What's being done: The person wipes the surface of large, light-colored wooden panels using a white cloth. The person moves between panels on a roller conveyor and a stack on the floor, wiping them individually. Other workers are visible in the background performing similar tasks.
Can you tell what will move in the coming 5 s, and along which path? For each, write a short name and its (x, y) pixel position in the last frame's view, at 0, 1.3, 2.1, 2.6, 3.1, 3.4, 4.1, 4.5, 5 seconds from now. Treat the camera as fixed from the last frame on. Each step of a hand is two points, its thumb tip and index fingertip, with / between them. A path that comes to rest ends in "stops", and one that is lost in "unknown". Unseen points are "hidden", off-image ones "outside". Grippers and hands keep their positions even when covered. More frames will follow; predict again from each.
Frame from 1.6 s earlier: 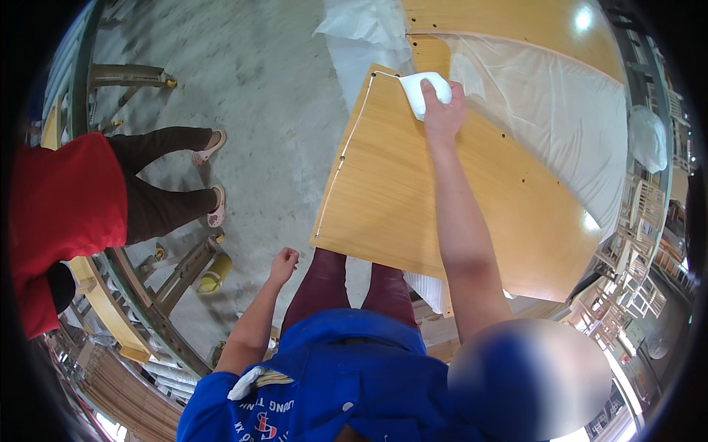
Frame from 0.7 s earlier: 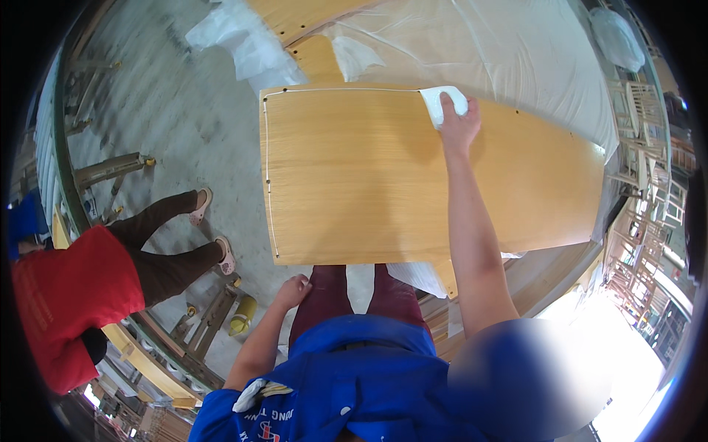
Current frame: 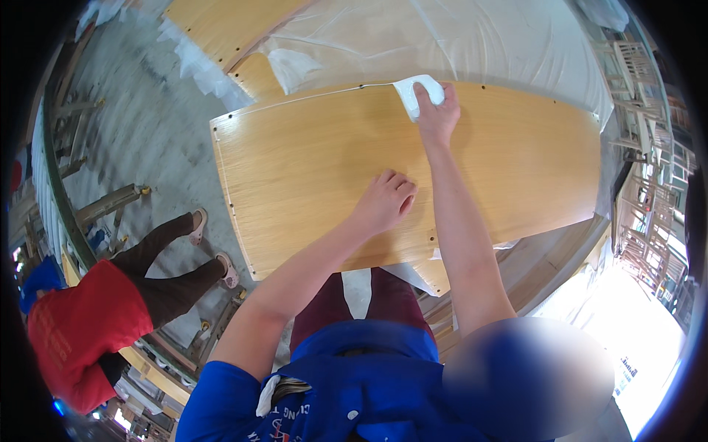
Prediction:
white glue bag: (419, 94) (504, 107) (557, 121) (559, 120) (580, 125) (591, 129) (594, 131) (595, 132) (597, 140)
left hand: (410, 198)/(414, 189) (459, 149)/(463, 129) unknown
right hand: (415, 84)/(428, 87) (506, 98)/(510, 103) (562, 115)/(562, 122) (563, 115)/(564, 121) (586, 122)/(586, 128) (597, 125)/(595, 131) (600, 128)/(598, 135) (600, 131)/(598, 137) (602, 138)/(600, 145)

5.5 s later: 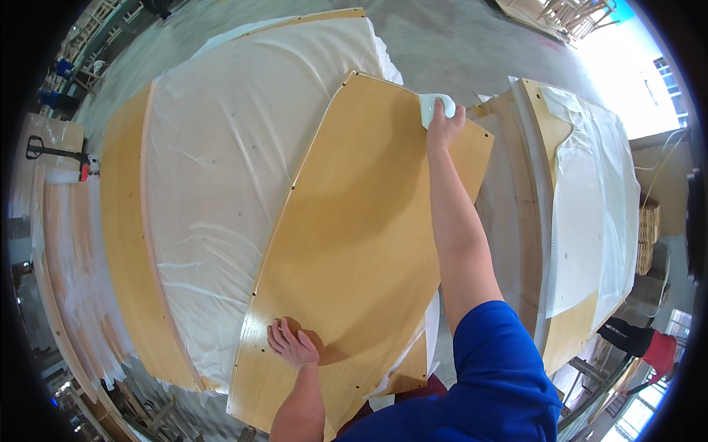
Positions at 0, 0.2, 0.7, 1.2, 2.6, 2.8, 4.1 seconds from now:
white glue bag: (437, 108) (444, 115) (445, 116) (489, 143) (478, 187) (385, 238) (374, 370)
right hand: (438, 98)/(446, 104) (446, 104)/(453, 112) (447, 106)/(455, 113) (494, 133)/(497, 141) (490, 177)/(474, 165) (399, 217)/(378, 216) (368, 373)/(367, 358)

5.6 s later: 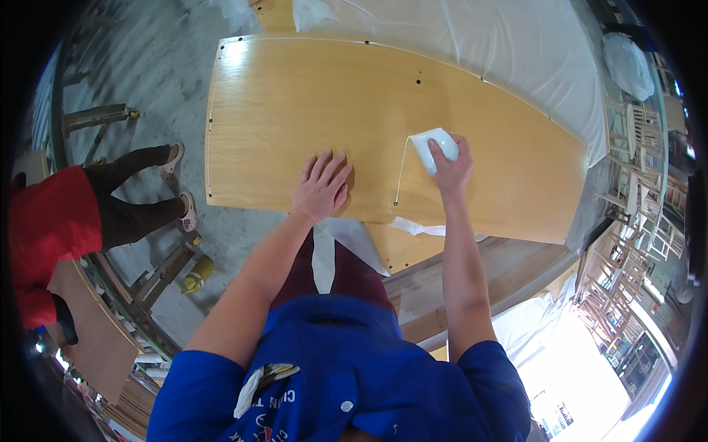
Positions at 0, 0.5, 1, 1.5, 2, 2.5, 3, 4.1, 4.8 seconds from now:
white glue bag: (434, 149) (443, 96) (443, 88) (451, 77) (439, 192) (331, 258) (210, 292) (203, 389) (186, 404)
left hand: (345, 187)/(350, 165) (345, 188)/(350, 167) (345, 189)/(350, 168) (346, 187)/(351, 167) (350, 185)/(353, 162) (238, 244)/(240, 233) (256, 345)/(259, 340) (284, 382)/(286, 377) (262, 392)/(264, 388)
right hand: (430, 141)/(442, 137) (440, 86)/(450, 88) (440, 78)/(451, 80) (454, 64)/(462, 68) (457, 183)/(435, 167) (347, 228)/(294, 243) (183, 270)/(196, 307) (187, 384)/(198, 395) (174, 401)/(186, 409)

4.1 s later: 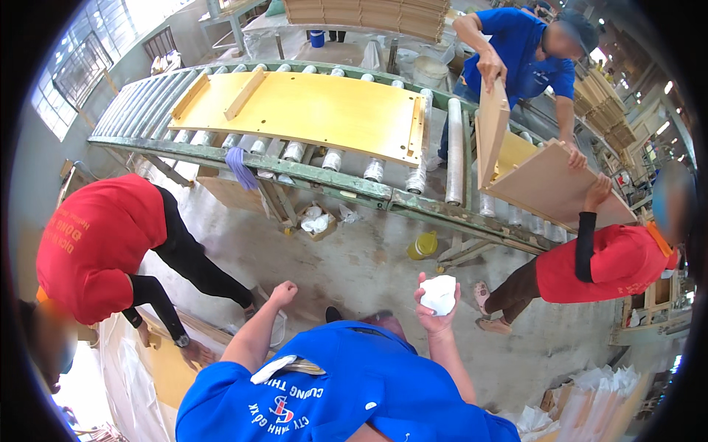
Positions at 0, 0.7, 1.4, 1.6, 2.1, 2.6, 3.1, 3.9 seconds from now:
white glue bag: (439, 294) (418, 170) (425, 174) (432, 156) (430, 117) (424, 111) (421, 143) (441, 145)
left hand: (299, 286)/(298, 285) (306, 238)/(304, 239) (356, 129)/(358, 121) stops
right hand: (460, 283)/(440, 274) (433, 157)/(411, 153) (439, 168)/(429, 163) (439, 151)/(437, 153) (432, 112)/(434, 118) (422, 107)/(428, 112) (421, 139)/(427, 144) (448, 141)/(443, 142)

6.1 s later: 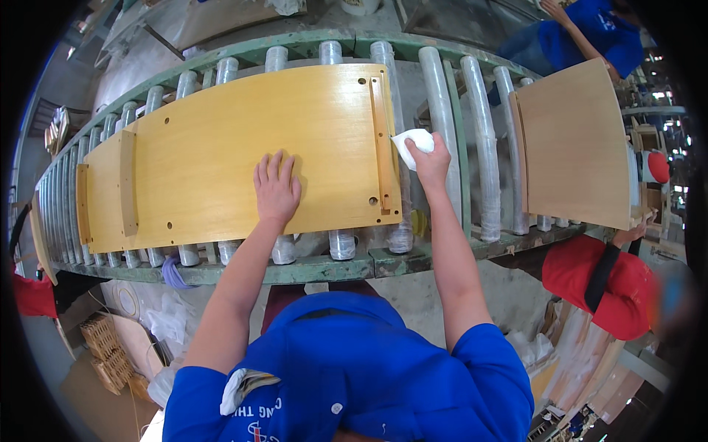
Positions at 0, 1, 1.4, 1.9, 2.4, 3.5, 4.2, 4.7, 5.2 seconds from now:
white glue bag: (413, 146) (418, 220) (438, 227) (258, 196) (161, 134) (154, 236) (167, 137) (166, 127) (165, 152)
left hand: (294, 177)/(291, 157) (297, 174)/(291, 155) (313, 175)/(305, 152) (130, 194)/(127, 188) (146, 201)/(137, 188) stops
right hand: (407, 140)/(422, 144) (414, 216)/(431, 220) (460, 228)/(438, 199) (264, 189)/(261, 170) (156, 131)/(166, 123) (152, 239)/(156, 235) (160, 136)/(174, 125) (160, 128)/(172, 121) (159, 153)/(171, 148)

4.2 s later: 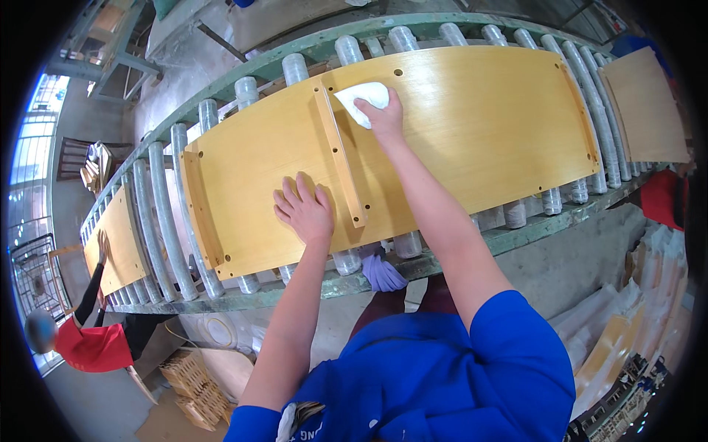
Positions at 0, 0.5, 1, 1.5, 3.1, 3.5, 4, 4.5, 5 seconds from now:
white glue bag: (362, 101) (349, 91) (358, 120) (385, 195) (374, 207) (401, 235) (485, 245) (290, 207) (195, 239)
left hand: (318, 189)/(298, 174) (317, 191)/(296, 177) (315, 190)/(295, 176) (314, 187)/(294, 173) (313, 187)/(293, 173) (315, 187)/(295, 174) (317, 212)/(305, 193) (284, 220)/(273, 204) (289, 218)/(281, 202)
right hand: (355, 98)/(369, 88) (341, 93)/(359, 84) (348, 121)/(367, 115) (378, 198)/(394, 186) (373, 220)/(384, 206) (408, 229)/(404, 219) (495, 221)/(469, 225) (294, 181)/(261, 187) (189, 244)/(191, 226)

